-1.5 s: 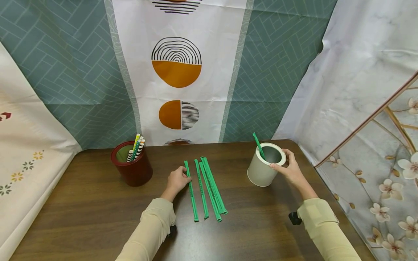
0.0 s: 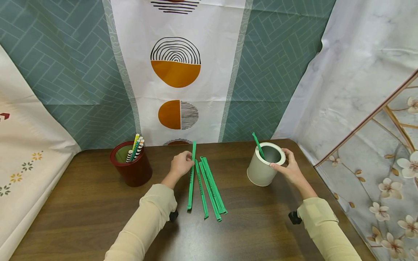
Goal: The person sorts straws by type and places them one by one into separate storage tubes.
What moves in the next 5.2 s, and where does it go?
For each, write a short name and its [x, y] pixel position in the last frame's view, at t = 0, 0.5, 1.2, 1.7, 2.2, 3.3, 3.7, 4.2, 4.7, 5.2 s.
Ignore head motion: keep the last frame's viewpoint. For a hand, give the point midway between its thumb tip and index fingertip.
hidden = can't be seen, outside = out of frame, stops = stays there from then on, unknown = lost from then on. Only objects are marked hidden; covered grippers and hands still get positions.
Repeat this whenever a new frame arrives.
green wrapped straw: [192, 176] [200, 164] [221, 140] [230, 128] [241, 130] [256, 147] hidden hidden hidden hidden
left hand: [191, 159] [199, 148] [215, 127] [222, 118] [233, 123] [250, 142] [249, 145] [230, 142] [211, 150] [203, 159]

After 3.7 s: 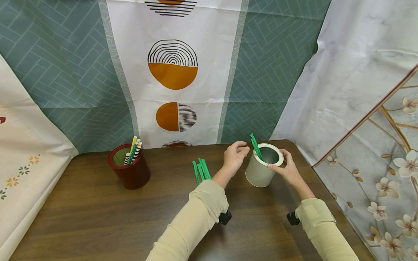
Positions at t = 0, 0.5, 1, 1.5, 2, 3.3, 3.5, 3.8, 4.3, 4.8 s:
green wrapped straw: [197, 179] [197, 179] [197, 179] [197, 179] [197, 179] [194, 192] [194, 192] [192, 192] [188, 187] [187, 177]
left hand: [246, 146] [228, 143] [209, 151] [201, 160] [196, 169] [194, 178] [194, 178] [194, 177] [190, 173] [191, 161]

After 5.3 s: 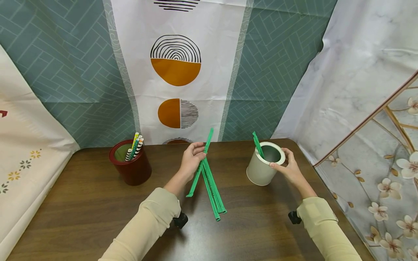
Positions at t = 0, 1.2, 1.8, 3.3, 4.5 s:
green wrapped straw: [201, 163] [238, 133] [245, 133] [262, 150] hidden
left hand: [202, 149] [230, 125] [237, 127] [253, 146] [210, 158]

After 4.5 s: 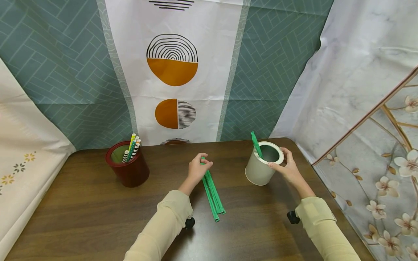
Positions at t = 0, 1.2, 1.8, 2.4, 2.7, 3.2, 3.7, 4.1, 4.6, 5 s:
green wrapped straw: [208, 191] [208, 191] [207, 192] [203, 192] [203, 193] [201, 191] [208, 177] [220, 168] [231, 154] [236, 142]
left hand: [208, 159] [203, 175] [203, 176] [202, 176] [201, 177] [198, 173] [201, 156] [207, 147] [212, 133] [216, 125]

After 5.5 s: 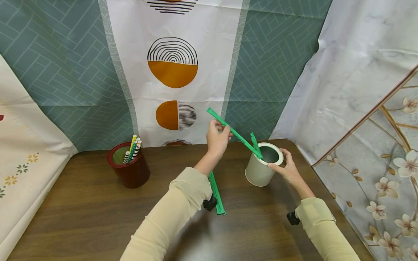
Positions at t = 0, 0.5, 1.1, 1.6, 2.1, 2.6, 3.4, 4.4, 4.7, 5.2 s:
green wrapped straw: [235, 133] [245, 138] [253, 145] hidden hidden hidden hidden hidden hidden hidden
green wrapped straw: [214, 189] [214, 189] [214, 189] [214, 189] [214, 189] [214, 189] [214, 189] [208, 186] [207, 186] [212, 179]
left hand: [224, 124] [233, 127] [243, 137] [243, 140] [227, 142] [215, 156] [209, 171] [204, 176] [205, 175] [210, 166]

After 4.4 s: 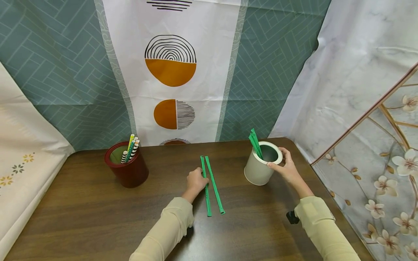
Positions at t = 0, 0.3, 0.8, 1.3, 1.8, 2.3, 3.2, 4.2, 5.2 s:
green wrapped straw: [206, 186] [205, 186] [211, 179] [214, 165] [220, 147] [227, 134] [240, 126] [252, 143] hidden
left hand: [203, 175] [204, 175] [208, 166] [211, 155] [215, 139] [221, 126] [235, 123] [248, 142] [228, 150]

